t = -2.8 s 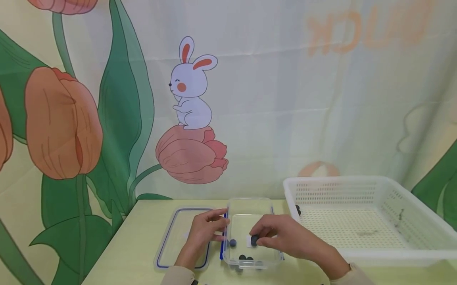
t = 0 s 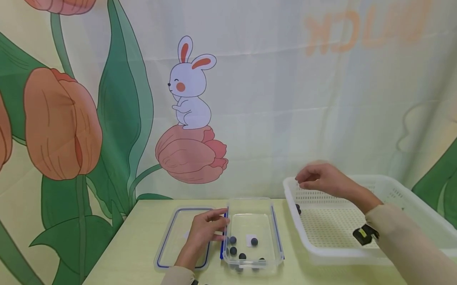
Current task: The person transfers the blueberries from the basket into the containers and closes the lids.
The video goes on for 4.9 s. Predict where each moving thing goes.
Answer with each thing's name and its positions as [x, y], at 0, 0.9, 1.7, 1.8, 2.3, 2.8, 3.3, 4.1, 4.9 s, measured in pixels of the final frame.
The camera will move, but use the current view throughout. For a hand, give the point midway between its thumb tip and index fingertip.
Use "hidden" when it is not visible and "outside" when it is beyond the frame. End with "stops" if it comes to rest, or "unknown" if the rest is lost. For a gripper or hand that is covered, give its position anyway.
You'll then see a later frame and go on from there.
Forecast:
dark blueberry: [299, 211] [299, 211] [300, 212] [300, 212] [301, 211] [302, 191] [292, 183] [269, 210] [249, 242]
right hand: [293, 181] [294, 201] [294, 209] [294, 210] [297, 206] [295, 188] [288, 182] [267, 205] [247, 235]

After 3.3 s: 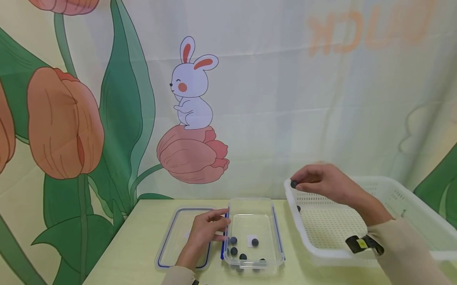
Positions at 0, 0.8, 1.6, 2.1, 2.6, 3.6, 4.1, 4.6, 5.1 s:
dark blueberry: [293, 184] [270, 210] [250, 242] [247, 252] hidden hidden hidden hidden hidden
right hand: [290, 182] [268, 206] [248, 235] [244, 246] [247, 243] [280, 190] [292, 180] [295, 189] [294, 198]

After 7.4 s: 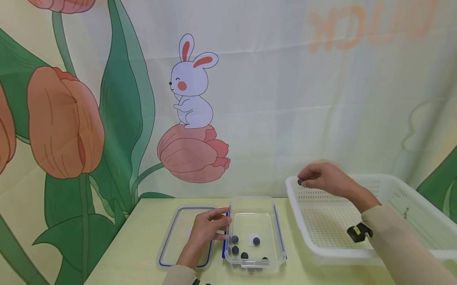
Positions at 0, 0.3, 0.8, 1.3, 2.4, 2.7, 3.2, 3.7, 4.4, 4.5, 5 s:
dark blueberry: [300, 181] [292, 180] [269, 211] [253, 245] [243, 226] [239, 220] stops
clear lid with blue seal: [186, 237] [186, 237] [186, 237] [186, 237] [186, 237] [186, 237] [186, 237] [180, 240] [186, 214] [192, 210] [233, 190]
left hand: [230, 207] [230, 208] [230, 208] [230, 207] [203, 196] [188, 201] [175, 217] [165, 224] [169, 201] [172, 196] [206, 183]
right hand: [295, 180] [287, 178] [266, 206] [251, 237] [221, 225] [205, 223] [198, 235] [196, 238] [212, 206] [219, 202] [257, 187]

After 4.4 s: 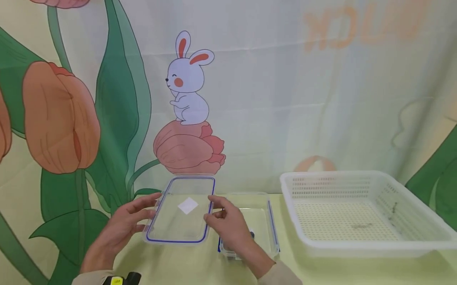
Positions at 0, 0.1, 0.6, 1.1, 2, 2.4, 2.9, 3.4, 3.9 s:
clear lid with blue seal: [182, 208] [188, 204] [228, 185] [243, 187] [247, 219] [239, 219] [233, 219] [225, 217] [223, 217]
clear container with blue clips: [248, 229] [248, 229] [248, 229] [248, 229] [248, 229] [240, 230] [234, 230] [225, 226] [223, 227]
left hand: [165, 197] [169, 192] [202, 179] [217, 181] [226, 209] [220, 209] [214, 207] [206, 204] [205, 203]
right hand: [208, 201] [215, 197] [252, 182] [263, 180] [262, 205] [256, 207] [252, 206] [248, 205] [245, 205]

